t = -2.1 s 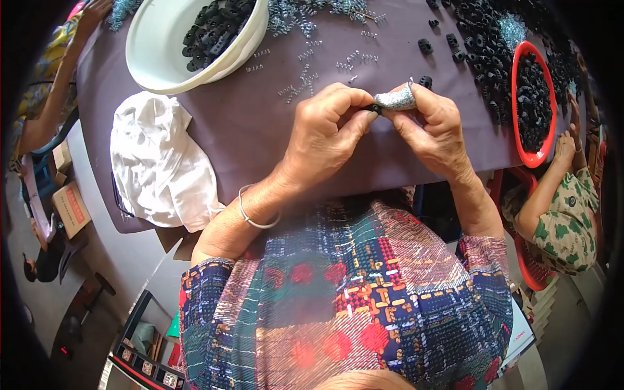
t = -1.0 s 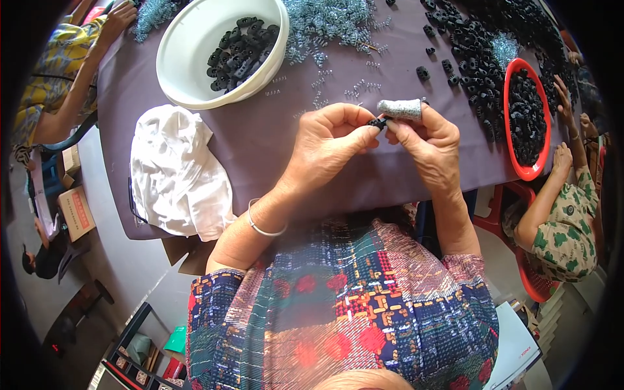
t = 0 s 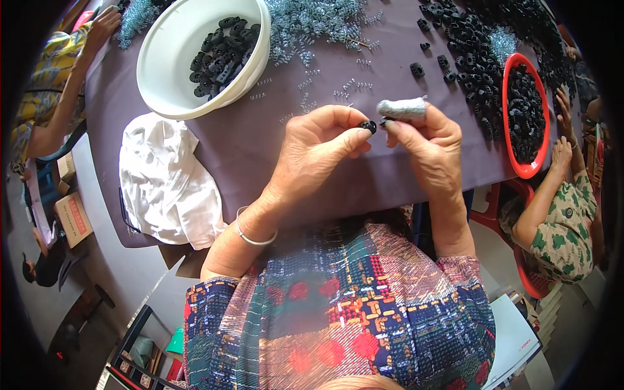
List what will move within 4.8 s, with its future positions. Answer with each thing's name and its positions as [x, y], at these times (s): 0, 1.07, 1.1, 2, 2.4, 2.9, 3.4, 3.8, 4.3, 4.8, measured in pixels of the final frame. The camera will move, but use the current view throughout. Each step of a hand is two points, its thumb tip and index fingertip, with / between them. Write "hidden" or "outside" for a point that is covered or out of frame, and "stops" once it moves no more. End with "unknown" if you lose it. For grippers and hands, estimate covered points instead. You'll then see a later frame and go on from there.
right hand: [389, 125]/[384, 105] [387, 135]/[385, 118] [387, 135]/[384, 119] [383, 133]/[383, 119] [389, 135]/[384, 111] [374, 149]/[383, 111] [370, 138]/[382, 108] [385, 133]/[386, 112] [397, 135]/[400, 111] [392, 137]/[397, 119]

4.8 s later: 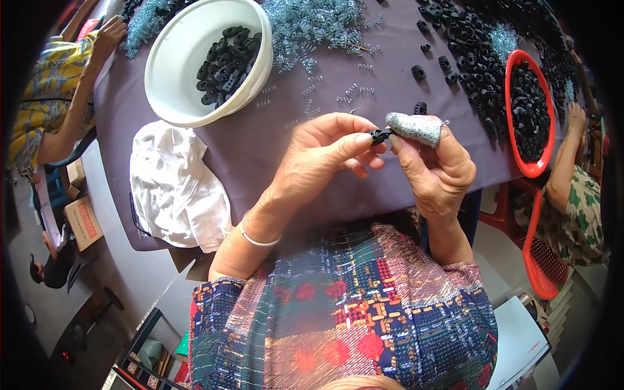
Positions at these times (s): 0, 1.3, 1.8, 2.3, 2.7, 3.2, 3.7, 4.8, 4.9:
black plastic cord-lock housing: [376, 137] [373, 135] [370, 135] [366, 130] [368, 128] [368, 127] [369, 118] [366, 126] [368, 126]
small black plastic plunger: [387, 134] [380, 134] [377, 135] [372, 131] [374, 126] [373, 124] hidden hidden hidden
left hand: [365, 135]/[372, 132] [368, 139]/[370, 130] [368, 139]/[368, 131] [366, 135]/[366, 128] [361, 128]/[364, 124] [358, 126]/[367, 123] [355, 117]/[364, 114] [356, 124]/[362, 122] [359, 125]/[365, 125]
right hand: [394, 140]/[398, 122] [389, 136]/[390, 123] [384, 137]/[382, 124] [380, 136]/[378, 124] [374, 144]/[381, 118] [371, 138]/[382, 110] [373, 132]/[377, 101] [360, 139]/[369, 111] [360, 138]/[369, 112]

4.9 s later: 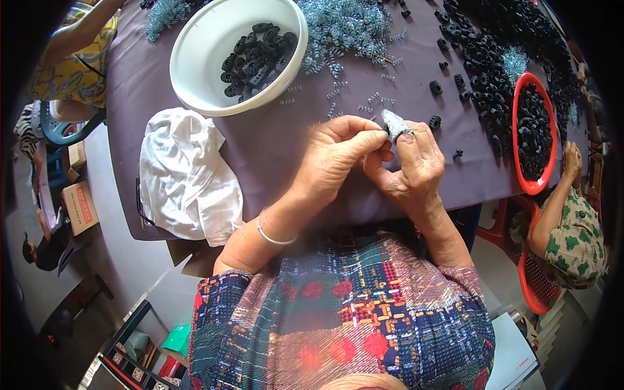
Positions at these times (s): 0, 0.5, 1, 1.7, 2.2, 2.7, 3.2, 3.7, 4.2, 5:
black plastic cord-lock housing: [386, 134] [383, 139] [381, 138] [380, 138] [384, 137] [384, 136] [386, 143] [381, 136] [363, 113] [373, 125]
small black plastic plunger: hidden [389, 130] [386, 130] [384, 130] [387, 129] [411, 133] [420, 134] hidden hidden hidden
left hand: [379, 132]/[383, 132] [372, 138]/[379, 139] [372, 140]/[378, 138] [371, 136]/[378, 138] [372, 138]/[380, 139] [372, 132]/[383, 132] [370, 139]/[384, 133] [376, 144]/[379, 129] [357, 123]/[352, 107] [364, 123]/[371, 119]
right hand: [376, 145]/[389, 120] [378, 147]/[393, 126] [375, 144]/[391, 126] [378, 144]/[389, 127] [378, 153]/[388, 127] [412, 133]/[405, 116] [413, 141]/[423, 118] [406, 137]/[410, 124] [406, 139]/[411, 129] [405, 124]/[406, 110]

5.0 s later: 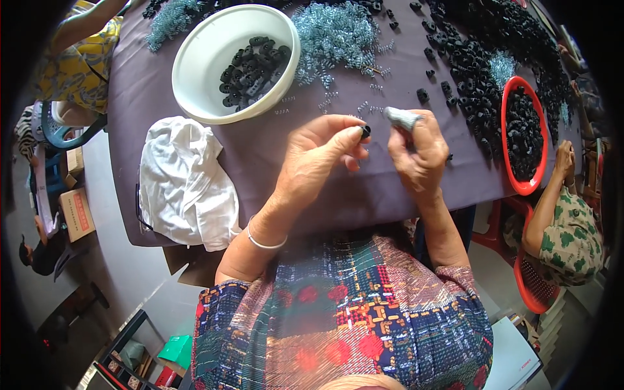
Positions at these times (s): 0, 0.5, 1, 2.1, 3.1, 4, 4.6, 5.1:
black plastic cord-lock housing: [364, 132] [379, 143] [379, 146] [371, 136] [384, 153] [386, 157] [383, 149] [382, 149]
small black plastic plunger: hidden hidden hidden hidden [405, 153] [393, 149] stops
left hand: [354, 130]/[361, 126] [368, 143]/[376, 137] [370, 149]/[376, 140] [359, 137]/[368, 130] [379, 155]/[383, 149] [381, 159]/[386, 154] [379, 153]/[383, 147] [377, 153]/[380, 147]
right hand: [394, 130]/[395, 116] [398, 144]/[401, 122] [390, 149]/[393, 136] [403, 147]/[413, 143] [406, 160]/[408, 139] [399, 151]/[396, 132] [401, 150]/[401, 130] [398, 150]/[396, 132]

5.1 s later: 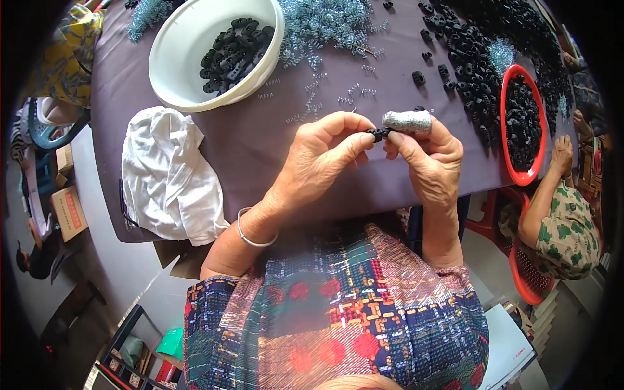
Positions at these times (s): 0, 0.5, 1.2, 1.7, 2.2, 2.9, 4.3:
small black plastic plunger: [385, 133] [382, 134] [376, 131] [377, 131] [376, 135] [373, 124] [375, 135]
right hand: [392, 136]/[390, 117] [388, 137]/[388, 118] [382, 135]/[382, 121] [384, 134]/[384, 117] [381, 138]/[380, 124] [374, 141]/[379, 113] [381, 135]/[375, 127]

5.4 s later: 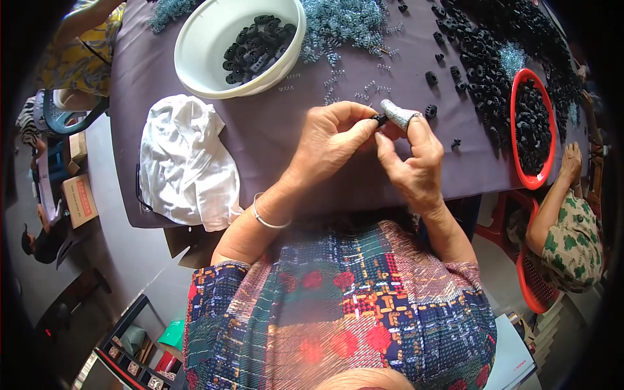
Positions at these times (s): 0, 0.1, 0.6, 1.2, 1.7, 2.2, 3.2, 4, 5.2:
black plastic cord-lock housing: [378, 120] [378, 119] [385, 122] [381, 119] [383, 131] [382, 133] [379, 134] [380, 130] [241, 49]
left hand: [373, 124]/[377, 118] [374, 122]/[378, 118] [381, 119]/[382, 118] [377, 124]/[380, 121] [376, 123]/[378, 132] [375, 129]/[379, 131] [365, 133]/[378, 132] [377, 135]/[379, 135] [238, 59]/[225, 48]
right hand: [382, 135]/[389, 108] [378, 138]/[387, 109] [382, 133]/[387, 106] [376, 131]/[388, 112] [376, 135]/[394, 116] [377, 138]/[391, 128] [377, 138]/[391, 132] [378, 145]/[388, 118] [390, 122]/[391, 114]

